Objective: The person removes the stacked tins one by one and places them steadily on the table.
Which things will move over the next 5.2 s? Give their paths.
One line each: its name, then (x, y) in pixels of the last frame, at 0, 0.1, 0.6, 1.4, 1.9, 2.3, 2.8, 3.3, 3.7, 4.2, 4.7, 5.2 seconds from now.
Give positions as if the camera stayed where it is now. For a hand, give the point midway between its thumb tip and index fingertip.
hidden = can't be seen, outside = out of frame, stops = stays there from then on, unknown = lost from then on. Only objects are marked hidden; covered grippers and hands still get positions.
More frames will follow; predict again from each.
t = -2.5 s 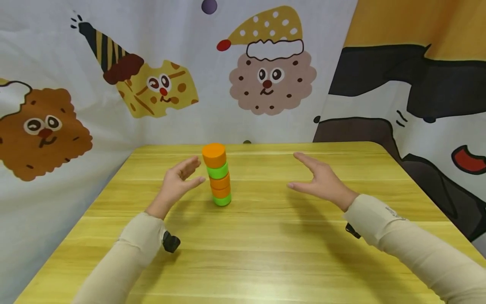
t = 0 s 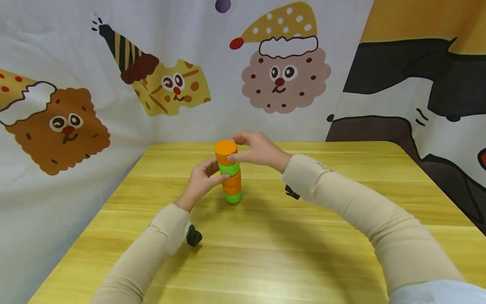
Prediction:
round orange tin: (226, 152) (226, 152) (226, 152) (227, 148) (248, 141) (261, 151) (260, 174) (260, 186) (259, 192) stops
right hand: (231, 148) (230, 148) (228, 150) (230, 147) (251, 142) (263, 152) (263, 176) (262, 187) (261, 192) (263, 193) (264, 193) (255, 172)

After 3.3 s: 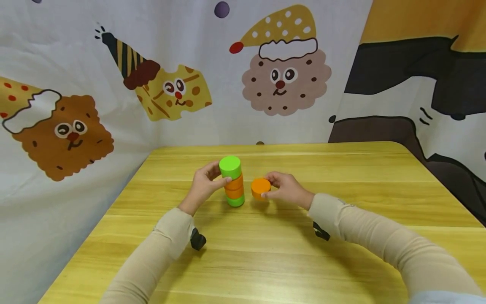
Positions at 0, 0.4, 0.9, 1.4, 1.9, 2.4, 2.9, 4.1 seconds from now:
right hand: (263, 189) (263, 194) (265, 196) (265, 196) (256, 174) (236, 164) stops

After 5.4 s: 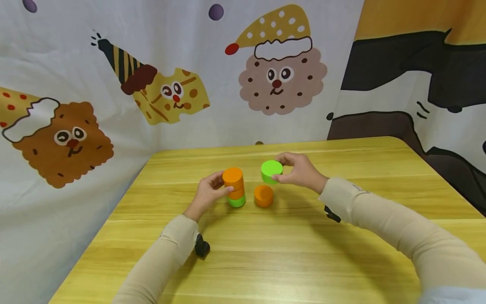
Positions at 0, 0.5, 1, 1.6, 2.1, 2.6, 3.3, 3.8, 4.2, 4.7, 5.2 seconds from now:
round green tin: (272, 171) (280, 181) (284, 187) (284, 191) (284, 193) stops
right hand: (274, 172) (283, 182) (287, 189) (286, 192) (287, 193) (288, 195) (275, 180) (251, 174) (240, 177) (233, 178) (232, 179)

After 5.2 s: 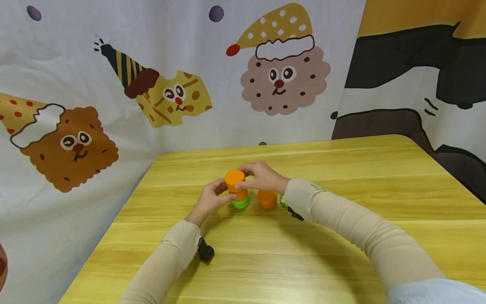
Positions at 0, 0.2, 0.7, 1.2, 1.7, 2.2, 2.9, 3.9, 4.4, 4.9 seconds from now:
round orange tin: (235, 180) (235, 180) (238, 178) (247, 179) (265, 177) (279, 178) (295, 181) (308, 183) (311, 186) (311, 188)
right hand: (235, 181) (235, 182) (238, 179) (249, 180) (267, 179) (281, 179) (296, 182) (310, 184) (313, 185) (313, 187)

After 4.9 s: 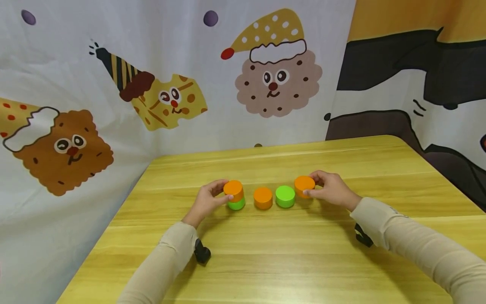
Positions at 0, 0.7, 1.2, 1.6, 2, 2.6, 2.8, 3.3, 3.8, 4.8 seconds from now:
right hand: (307, 187) (309, 192) (310, 192) (311, 193) (305, 181) (271, 172) (260, 179) (244, 183) (237, 186) (235, 190)

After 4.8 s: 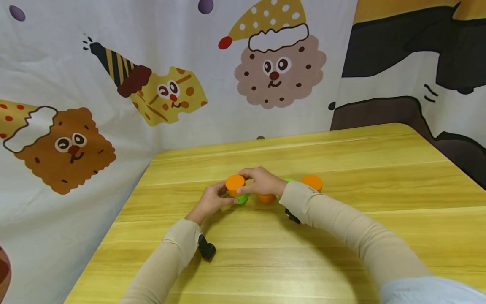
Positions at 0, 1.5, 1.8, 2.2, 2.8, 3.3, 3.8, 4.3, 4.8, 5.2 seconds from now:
round orange tin: (235, 185) (275, 168) (287, 168) (299, 170) (316, 171) (330, 170) (334, 174) (336, 181) stops
right hand: (236, 186) (277, 169) (288, 169) (301, 171) (319, 171) (334, 171) (339, 174) (340, 178) stops

